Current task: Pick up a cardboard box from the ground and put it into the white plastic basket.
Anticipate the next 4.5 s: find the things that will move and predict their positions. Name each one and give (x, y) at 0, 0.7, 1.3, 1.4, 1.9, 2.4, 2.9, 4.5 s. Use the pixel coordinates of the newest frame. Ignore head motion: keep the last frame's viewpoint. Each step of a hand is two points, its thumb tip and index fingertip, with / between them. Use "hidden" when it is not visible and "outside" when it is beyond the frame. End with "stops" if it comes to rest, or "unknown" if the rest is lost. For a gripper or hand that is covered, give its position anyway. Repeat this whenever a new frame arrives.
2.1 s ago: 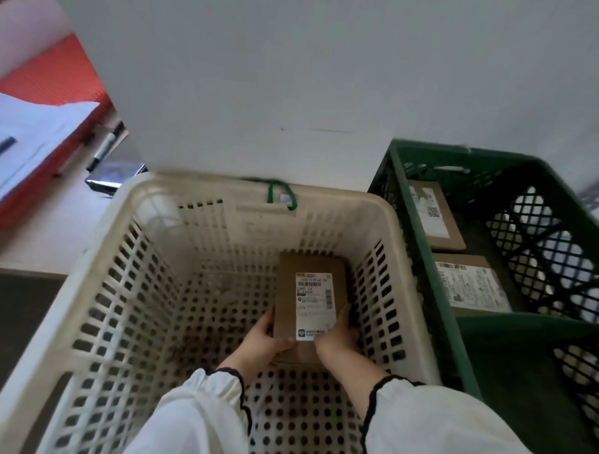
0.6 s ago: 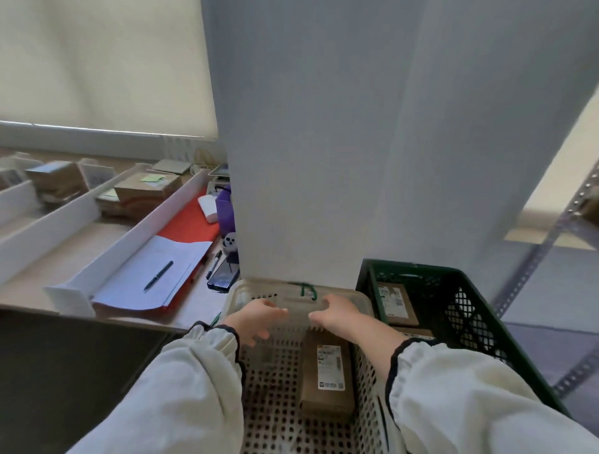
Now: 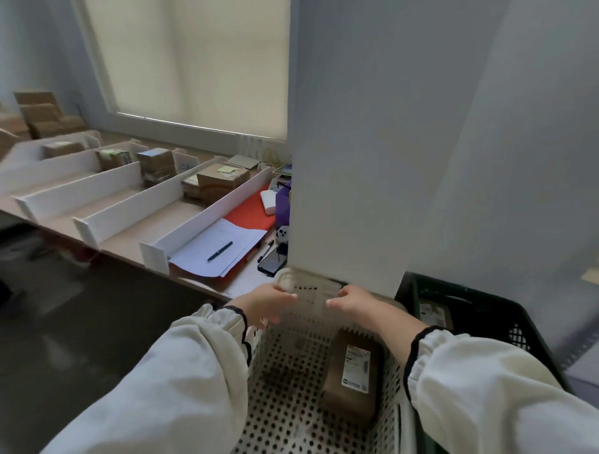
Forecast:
left hand: (298, 296)/(290, 297) outside unknown
right hand: (326, 301)/(338, 293) outside unknown

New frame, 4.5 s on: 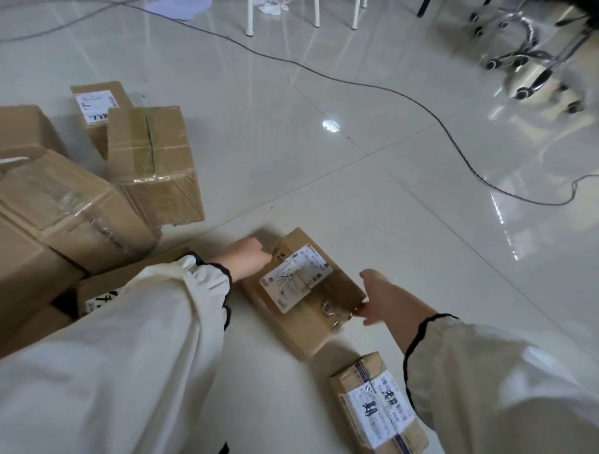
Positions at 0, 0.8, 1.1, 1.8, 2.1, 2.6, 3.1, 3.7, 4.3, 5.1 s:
wide cardboard box with metal clips: (301, 290) (287, 289) (291, 232) hidden hidden hidden hidden hidden hidden hidden
left hand: (269, 256)/(265, 260) (245, 281)/(241, 282) (228, 229)/(226, 231) unknown
right hand: (354, 286)/(355, 296) (320, 277)/(325, 283) (339, 226)/(342, 235) unknown

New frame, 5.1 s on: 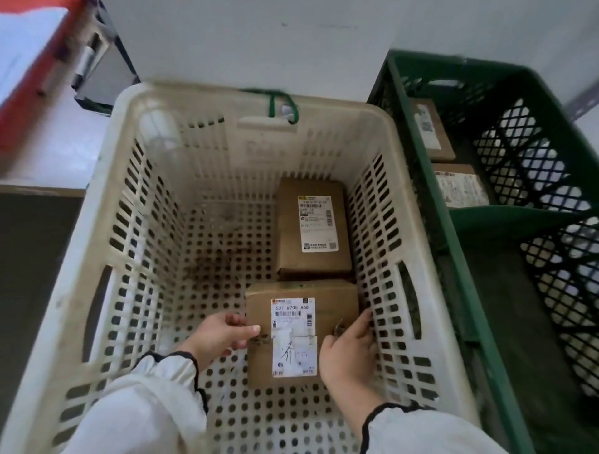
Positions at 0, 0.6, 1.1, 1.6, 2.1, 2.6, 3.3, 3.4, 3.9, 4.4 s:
wide cardboard box with metal clips: (302, 333) (305, 318) (305, 320) (311, 339) (311, 339) hidden hidden hidden hidden hidden
left hand: (261, 331)/(251, 328) (266, 311)/(259, 313) (266, 305)/(254, 302) (225, 196)/(213, 167) outside unknown
right hand: (335, 333)/(375, 310) (315, 327)/(331, 305) (307, 331)/(317, 302) (316, 211)/(317, 185) (70, 218)/(147, 148) unknown

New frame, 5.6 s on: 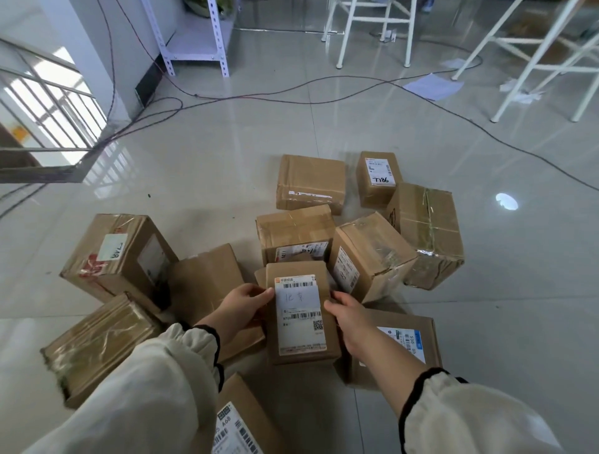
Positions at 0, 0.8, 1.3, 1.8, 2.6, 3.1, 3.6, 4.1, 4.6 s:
narrow cardboard box with orange-marked label: (300, 312) (300, 314) (414, 91) hidden hidden hidden hidden hidden hidden
left hand: (275, 290)/(269, 295) (274, 308)/(269, 300) (276, 241)/(273, 238) unknown
right hand: (322, 302)/(325, 293) (322, 302)/(316, 302) (369, 239)/(353, 243) unknown

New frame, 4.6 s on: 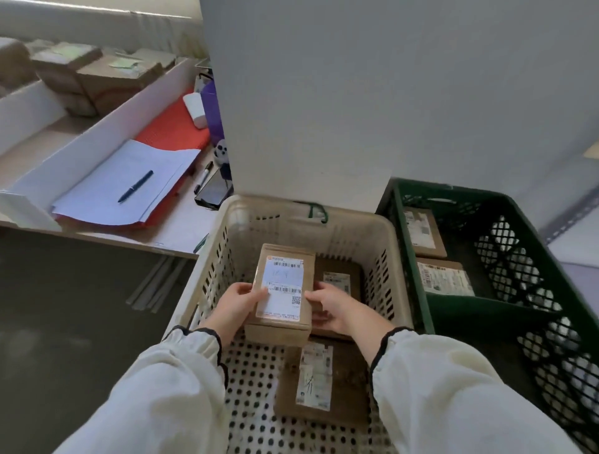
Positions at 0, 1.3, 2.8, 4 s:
left hand: (269, 287)/(260, 286) (285, 293)/(275, 285) unknown

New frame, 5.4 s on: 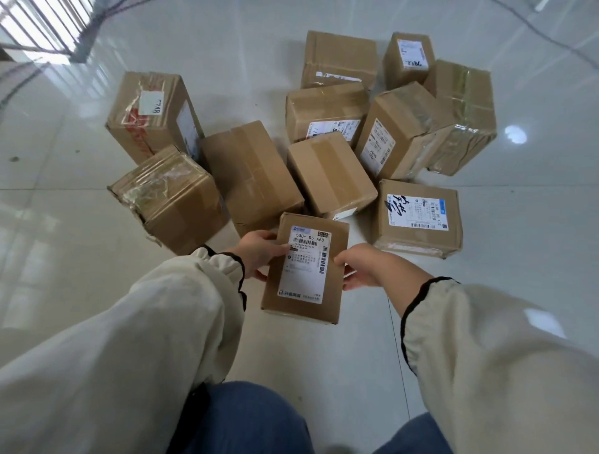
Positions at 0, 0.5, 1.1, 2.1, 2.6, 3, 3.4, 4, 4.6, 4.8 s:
cardboard box with blue-marked label: (305, 267) (306, 266) (419, 113) hidden hidden hidden hidden hidden hidden hidden
left hand: (292, 248)/(280, 237) (292, 248)/(279, 241) (372, 52)/(357, 65) unknown
right hand: (339, 267)/(334, 266) (336, 269)/(332, 265) (483, 96)/(464, 125) unknown

